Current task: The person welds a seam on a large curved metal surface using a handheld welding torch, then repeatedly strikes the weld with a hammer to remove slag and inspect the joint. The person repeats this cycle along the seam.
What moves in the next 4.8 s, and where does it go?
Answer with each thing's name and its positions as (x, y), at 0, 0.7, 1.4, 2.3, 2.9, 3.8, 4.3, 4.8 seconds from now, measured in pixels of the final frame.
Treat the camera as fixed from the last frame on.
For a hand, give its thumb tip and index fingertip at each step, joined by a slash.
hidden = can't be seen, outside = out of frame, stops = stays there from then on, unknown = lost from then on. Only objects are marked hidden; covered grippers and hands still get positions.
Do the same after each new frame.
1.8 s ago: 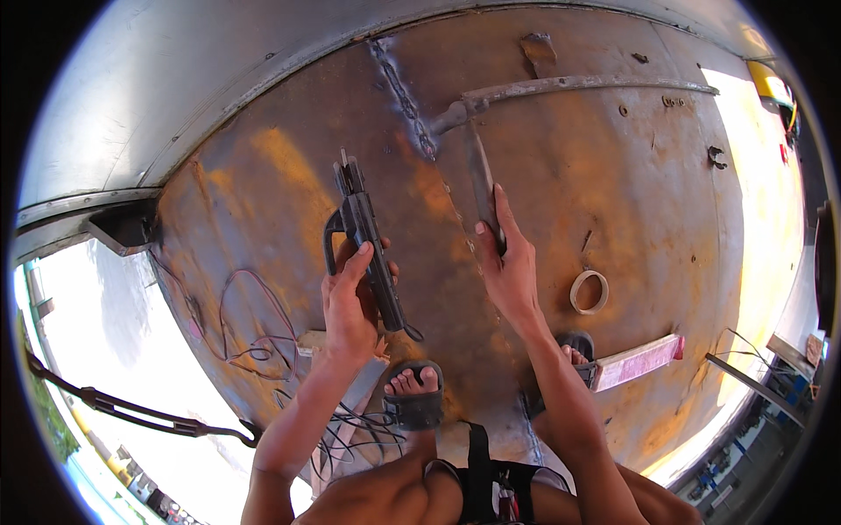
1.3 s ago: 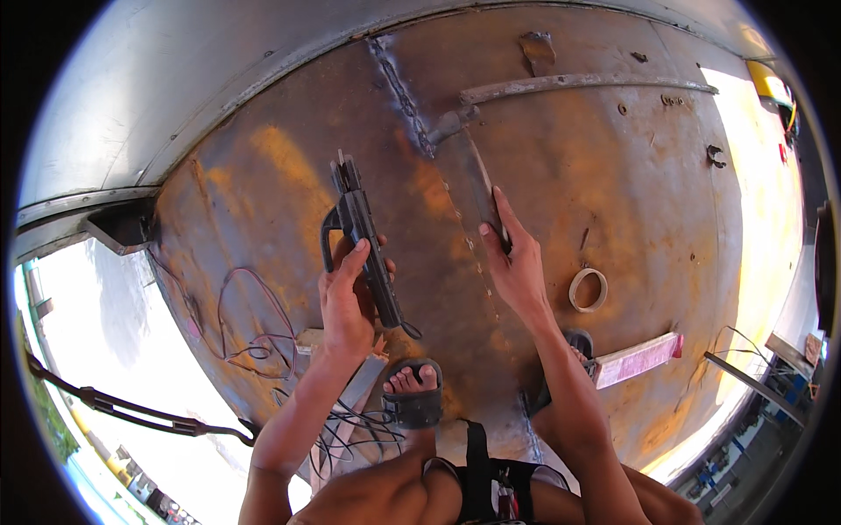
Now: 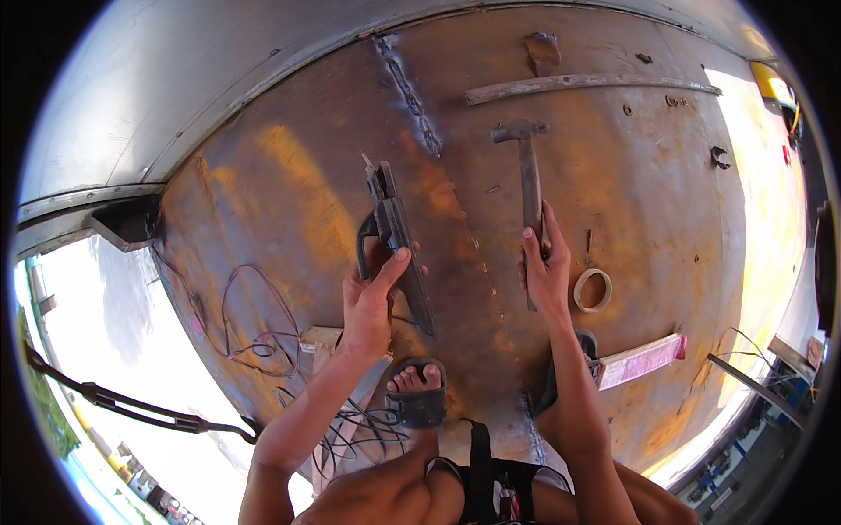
black welding electrode holder: (396, 239) (482, 289) (355, 258) (346, 251) (346, 248) (355, 246) (351, 244) (359, 247)
hammer: (530, 194) (576, 203) (531, 239) (487, 208) (490, 186) (492, 236) (502, 246) (509, 239)
left hand: (400, 253)/(406, 241) (481, 306)/(470, 298) (357, 272)/(362, 259) (350, 266)/(355, 251) (349, 264)/(353, 247) (355, 258)/(360, 243) (356, 255)/(361, 241) (359, 262)/(362, 246)
right hand: (527, 232)/(540, 206) (570, 231)/(585, 222) (522, 270)/(529, 258) (499, 238)/(516, 247) (492, 224)/(497, 241) (500, 263)/(509, 277) (525, 271)/(533, 273) (514, 267)/(523, 278)

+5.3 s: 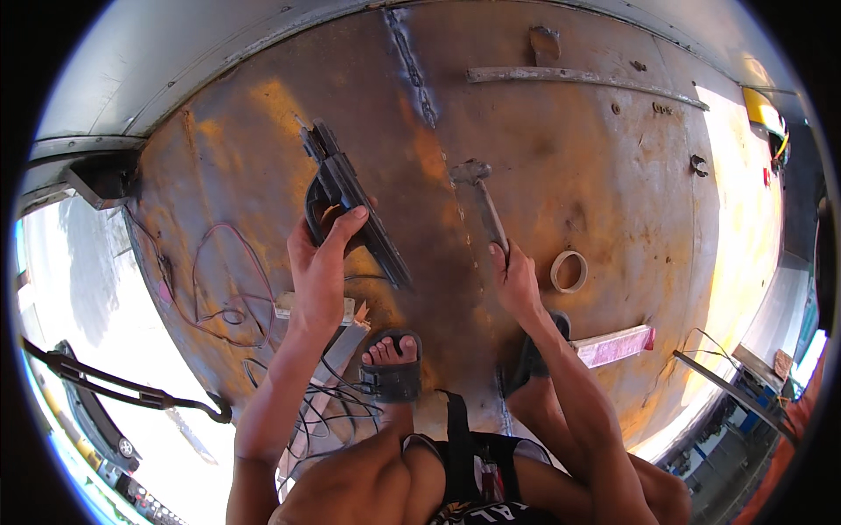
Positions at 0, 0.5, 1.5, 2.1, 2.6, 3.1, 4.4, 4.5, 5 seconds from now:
black welding electrode holder: (348, 199) (348, 205) (418, 223) (477, 216) (469, 195) (474, 206) (466, 200) stops
hammer: (489, 217) (495, 210) (554, 190) (562, 191) stops
left hand: (351, 214)/(355, 199) (351, 218)/(353, 203) (432, 243)/(422, 230) (476, 236)/(464, 217) (450, 257)/(444, 207) (449, 230)/(451, 207) (443, 221)/(445, 197) stops
right hand: (497, 247)/(503, 255) (502, 245)/(505, 261) (560, 216)/(571, 217) (487, 228)/(476, 208) (465, 220)/(487, 189) (465, 230)/(480, 206) (463, 219)/(476, 196) stops

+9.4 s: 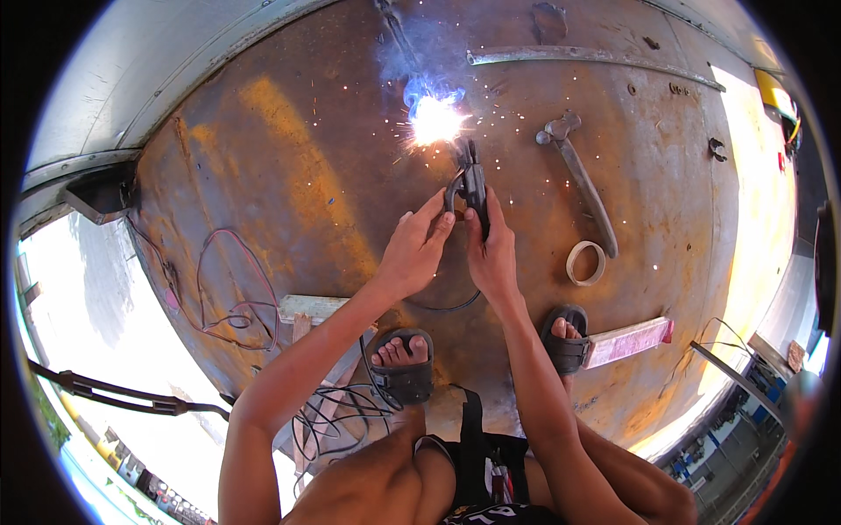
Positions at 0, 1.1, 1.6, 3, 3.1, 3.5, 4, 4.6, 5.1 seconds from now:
black welding electrode holder: (473, 192) (474, 193) (472, 192) (472, 199) (461, 205) (365, 204) (346, 206) (360, 199) (419, 238)
hammer: (581, 177) (581, 177) (581, 177) (581, 177) (581, 177) (580, 173) (519, 179) (562, 157) (628, 182)
left hand: (450, 215)/(449, 191) (448, 214)/(446, 190) (447, 215)/(443, 191) (466, 220)/(472, 219) (450, 207)/(462, 209) (351, 199)/(379, 193) (355, 204)/(367, 193) (374, 199)/(382, 189) (427, 273)/(422, 261)
right hand: (470, 211)/(485, 184) (470, 212)/(483, 186) (469, 214)/(482, 187) (465, 231)/(487, 194) (474, 232)/(493, 192) (593, 206)/(607, 194) (532, 204)/(519, 223) (573, 179)/(575, 200) (648, 203)/(651, 182)

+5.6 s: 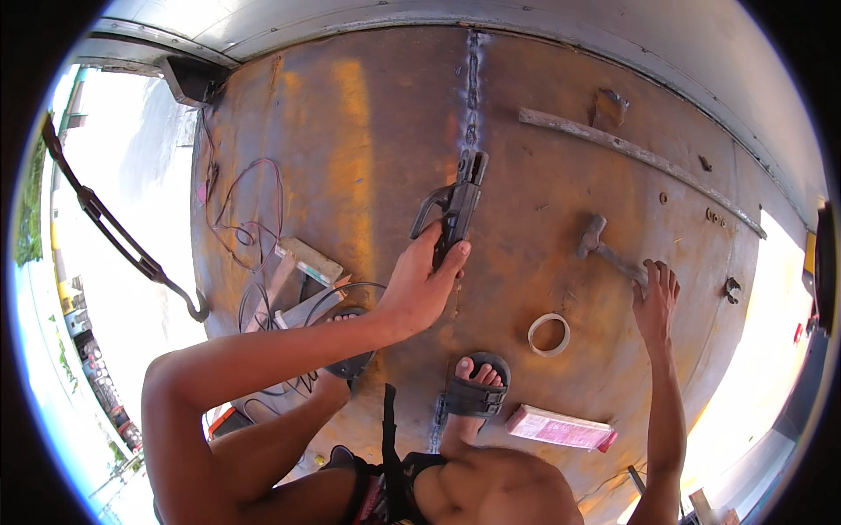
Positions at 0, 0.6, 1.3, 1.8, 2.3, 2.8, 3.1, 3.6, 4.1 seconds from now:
black welding electrode holder: (455, 217) (516, 253) (484, 231) (484, 227) (479, 223) (477, 221) (476, 223) (488, 224) (480, 222)
left hand: (463, 247)/(457, 244) (500, 287)/(497, 267) (459, 254)/(456, 232) (459, 254)/(459, 231) (452, 249)/(449, 228) stops
right hand: (636, 278)/(645, 257) (518, 265)/(505, 265) (477, 254)/(494, 231) (481, 254)/(503, 226) (473, 249)/(496, 216) (473, 248)/(496, 214) (472, 247)/(495, 215) (480, 252)/(503, 226) (475, 248)/(496, 222)

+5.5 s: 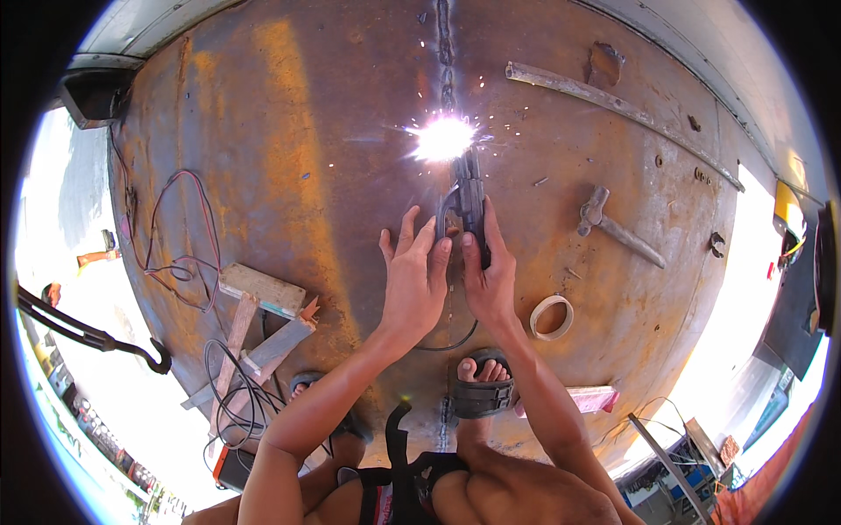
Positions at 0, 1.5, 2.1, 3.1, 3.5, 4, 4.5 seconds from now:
black welding electrode holder: (469, 203) (471, 204) (470, 204) (482, 213) (489, 203) stops
left hand: (447, 240)/(438, 220) (445, 243)/(443, 231) (445, 242)/(443, 230) (454, 250)/(444, 229) (460, 253)/(444, 221) stops
right hand: (469, 236)/(490, 196) (469, 238)/(489, 201) (468, 236)/(489, 200) (477, 249)/(499, 214) (488, 238)/(505, 203) (487, 232)/(501, 198) (486, 232)/(500, 198)

